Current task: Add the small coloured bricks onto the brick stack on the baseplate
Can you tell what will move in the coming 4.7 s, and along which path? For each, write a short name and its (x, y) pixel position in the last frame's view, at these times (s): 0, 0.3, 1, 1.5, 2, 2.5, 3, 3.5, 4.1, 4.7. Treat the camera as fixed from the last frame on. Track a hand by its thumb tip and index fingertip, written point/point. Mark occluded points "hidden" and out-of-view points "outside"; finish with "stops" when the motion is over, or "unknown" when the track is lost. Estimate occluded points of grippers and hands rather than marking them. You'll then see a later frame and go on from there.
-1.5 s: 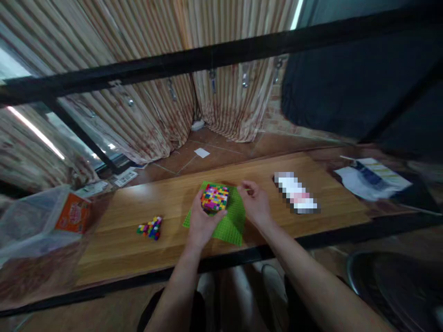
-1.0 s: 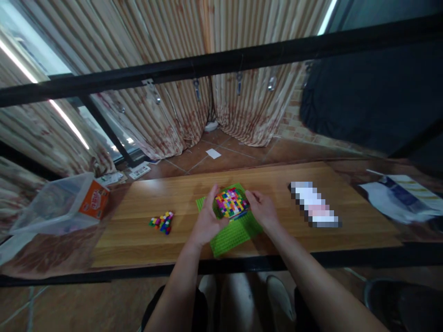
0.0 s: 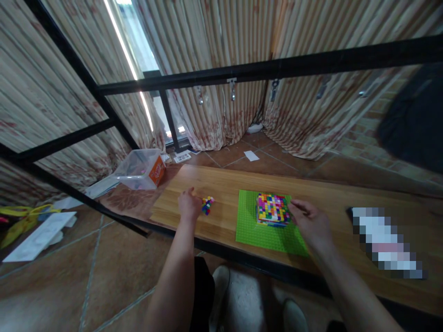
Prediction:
small magenta brick: hidden hidden (243, 194) (270, 198) (274, 197) (274, 198) (273, 199) (272, 198) (277, 198) (260, 194)
small green brick: hidden hidden hidden hidden (266, 200) (264, 199) (263, 201) (264, 200) (245, 195) (249, 195)
left hand: (196, 198)/(194, 188) (195, 205)/(200, 198) (245, 201)/(243, 197) (273, 205)/(274, 203) (275, 205)/(274, 203) (272, 203)/(269, 200) (272, 203)/(273, 202) (272, 202)/(272, 201) (255, 194)/(251, 195) (255, 194)/(256, 195)
right hand: (289, 204)/(288, 202) (287, 205)/(286, 202) (286, 198)/(281, 193) (274, 203)/(267, 196) (276, 203)/(270, 191) (277, 202)/(269, 199) (276, 202)/(268, 200) (276, 202)/(268, 201) (279, 195)/(273, 196) (262, 191)/(258, 194)

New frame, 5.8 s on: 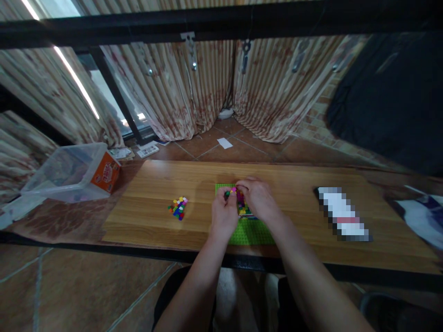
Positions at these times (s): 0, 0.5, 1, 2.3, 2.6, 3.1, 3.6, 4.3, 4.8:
right hand: (239, 185)/(235, 194) (240, 186)/(234, 188) (241, 186)/(234, 184) (243, 184)/(236, 187) (242, 185)/(236, 189) (241, 185)/(234, 190) (252, 179)/(244, 175) (242, 189)/(235, 192) (243, 189)/(238, 195)

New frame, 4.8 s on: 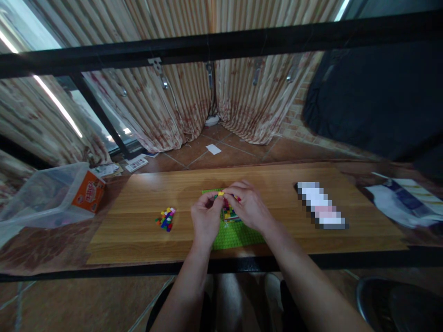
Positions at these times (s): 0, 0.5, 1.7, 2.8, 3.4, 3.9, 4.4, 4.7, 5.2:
small white brick: hidden hidden hidden hidden hidden (213, 196) (222, 193) (223, 193) (233, 188)
left hand: (223, 197)/(223, 196) (227, 197)/(227, 195) (223, 203)/(223, 194) (223, 204)/(224, 194) (221, 202)/(222, 194) (219, 195)/(216, 189) (223, 196)/(219, 188) (222, 196)/(218, 189) (218, 197)/(218, 192)
right hand: (225, 194)/(221, 200) (226, 193)/(222, 197) (229, 190)/(227, 191) (227, 192)/(223, 192) (227, 191)/(223, 192) (233, 185)/(228, 184) (224, 193)/(218, 195) (226, 192)/(222, 195) (236, 189)/(232, 190)

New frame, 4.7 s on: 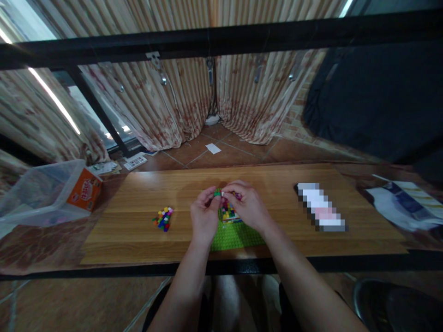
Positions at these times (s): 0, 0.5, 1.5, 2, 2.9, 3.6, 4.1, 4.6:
small white brick: (222, 194) (232, 189) (231, 191) hidden hidden hidden hidden hidden
small green brick: (217, 194) (210, 198) (215, 200) (219, 194) (235, 189) (235, 189) (233, 190) hidden
left hand: (221, 197)/(217, 189) (217, 197)/(217, 192) (218, 201)/(221, 194) (219, 199)/(218, 188) (222, 202)/(222, 194) (222, 203)/(224, 195) (222, 202)/(223, 193) (221, 191)/(222, 188)
right hand: (225, 192)/(220, 196) (235, 189)/(231, 191) (233, 191)/(228, 192) (226, 192)/(220, 191) (238, 190)/(234, 190) (236, 192)/(232, 191) (236, 192)/(232, 189) (236, 184)/(231, 188)

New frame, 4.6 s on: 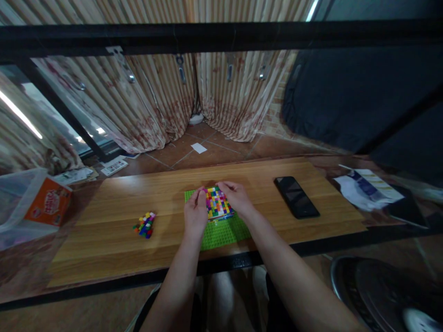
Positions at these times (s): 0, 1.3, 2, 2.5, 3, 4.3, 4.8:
bunch of small coloured bricks: (145, 224) (145, 224) (145, 224) (147, 221) hidden (140, 223) (114, 226)
left hand: (203, 191)/(206, 188) (206, 188)/(210, 188) (175, 193)/(170, 189) (159, 215)/(150, 213) (156, 213)/(156, 214) (139, 201)/(149, 216) (109, 212)/(105, 227)
right hand: (218, 184)/(214, 188) (216, 185)/(213, 192) (231, 177)/(226, 183) (235, 176)/(231, 179) (231, 179)/(228, 180) (170, 228)/(165, 225) (159, 230)/(155, 223)

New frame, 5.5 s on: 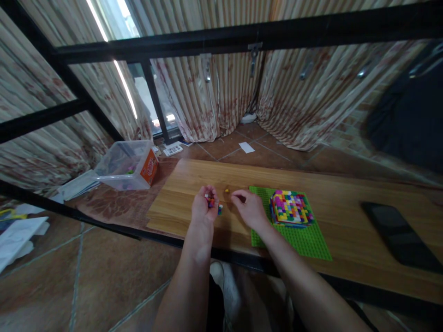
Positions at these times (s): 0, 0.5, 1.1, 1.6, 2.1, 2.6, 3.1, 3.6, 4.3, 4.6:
bunch of small coloured bricks: (209, 197) (209, 198) (187, 197) (197, 199) (198, 198) (199, 197) (187, 195) (227, 192) (271, 190) (276, 186)
small yellow brick: (226, 190) (226, 190) (226, 190) (226, 190) (222, 191) (217, 193) (213, 194) (249, 204) (324, 196) (322, 192)
left hand: (207, 189)/(208, 188) (207, 187)/(207, 188) (185, 185)/(184, 186) (194, 188)/(194, 188) (207, 185)/(212, 183) (198, 187)/(198, 182) (179, 180)/(184, 185) (218, 177)/(224, 183) (264, 183)/(267, 180) (266, 179)/(271, 180)
right hand: (232, 196)/(229, 197) (226, 185)/(221, 185) (206, 204)/(209, 202) (212, 203)/(215, 207) (204, 181)/(205, 190) (217, 163)/(210, 171) (212, 197)/(210, 199) (254, 206)/(252, 207) (335, 197)/(329, 193) (333, 193)/(326, 189)

